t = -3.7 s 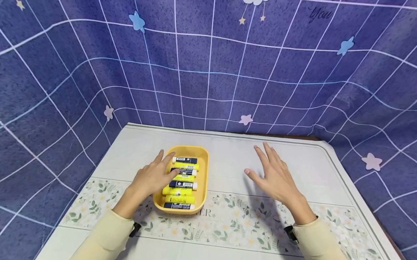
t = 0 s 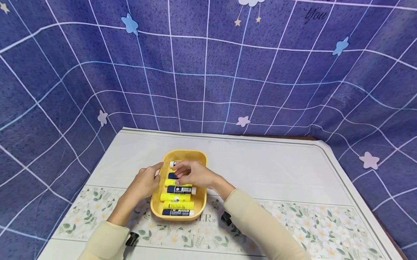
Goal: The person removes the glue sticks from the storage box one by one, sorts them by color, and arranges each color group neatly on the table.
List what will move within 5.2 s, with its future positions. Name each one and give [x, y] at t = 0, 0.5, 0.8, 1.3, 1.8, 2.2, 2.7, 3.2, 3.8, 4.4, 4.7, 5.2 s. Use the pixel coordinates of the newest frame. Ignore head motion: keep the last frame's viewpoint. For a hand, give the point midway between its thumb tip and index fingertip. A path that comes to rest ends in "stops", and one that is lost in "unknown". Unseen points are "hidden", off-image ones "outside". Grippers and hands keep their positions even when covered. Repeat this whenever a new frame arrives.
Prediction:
yellow glue stick: [176, 183] [176, 183] [176, 183] [176, 183] [178, 183] [180, 183] [180, 177] [195, 161] [215, 150] [224, 159] stops
right hand: [169, 177] [168, 183] [169, 182] [170, 182] [170, 182] [170, 180] [171, 174] [187, 156] [210, 144] [220, 154] stops

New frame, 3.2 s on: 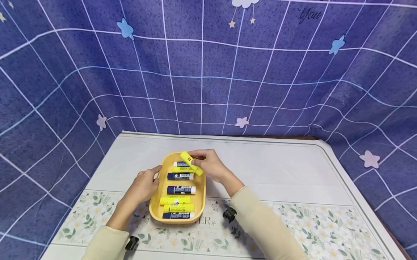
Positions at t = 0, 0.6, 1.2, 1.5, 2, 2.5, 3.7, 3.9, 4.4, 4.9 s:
yellow glue stick: [192, 163] [213, 152] [222, 161] stops
right hand: [185, 158] [208, 146] [218, 156] [216, 157] [216, 157] [217, 150] [171, 179] [169, 183] [169, 187] [172, 191]

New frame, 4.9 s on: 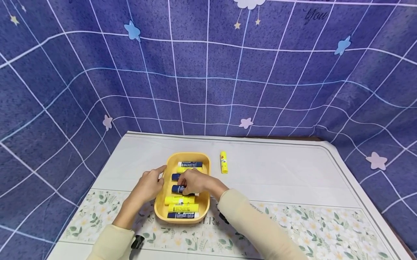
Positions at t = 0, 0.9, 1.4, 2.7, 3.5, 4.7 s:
navy blue glue stick: [185, 190] [184, 179] [199, 165] [224, 196] [217, 188] [217, 188]
right hand: [176, 190] [176, 177] [192, 160] [221, 190] [223, 179] [183, 173]

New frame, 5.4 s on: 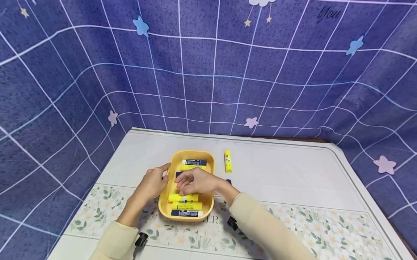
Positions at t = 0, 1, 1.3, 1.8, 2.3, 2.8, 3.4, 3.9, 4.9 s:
yellow glue stick: [183, 198] [184, 198] [185, 187] [206, 157] [226, 148] [240, 151] [242, 158] [241, 160] [235, 159]
right hand: [174, 188] [176, 198] [177, 186] [198, 153] [220, 143] [235, 146] [238, 155] [236, 157] [238, 153]

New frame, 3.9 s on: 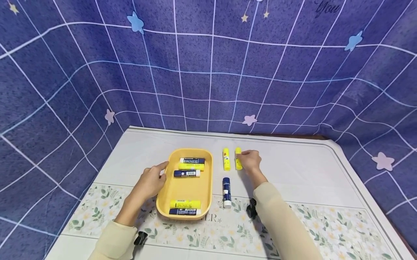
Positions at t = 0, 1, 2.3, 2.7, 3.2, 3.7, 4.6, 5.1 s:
right hand: [234, 155] [236, 151] [194, 149] [185, 161] [178, 181] [177, 197] [175, 204] [174, 200]

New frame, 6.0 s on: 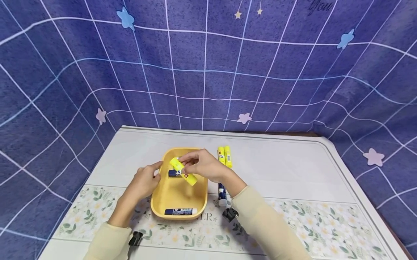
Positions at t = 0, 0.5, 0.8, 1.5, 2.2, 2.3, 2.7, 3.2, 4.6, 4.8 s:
yellow glue stick: [183, 171] [203, 150] [218, 146] [239, 150] [240, 158] stops
right hand: [176, 167] [197, 146] [213, 141] [235, 146] [236, 154] [236, 154] [239, 153] [241, 138] [186, 149] [180, 155]

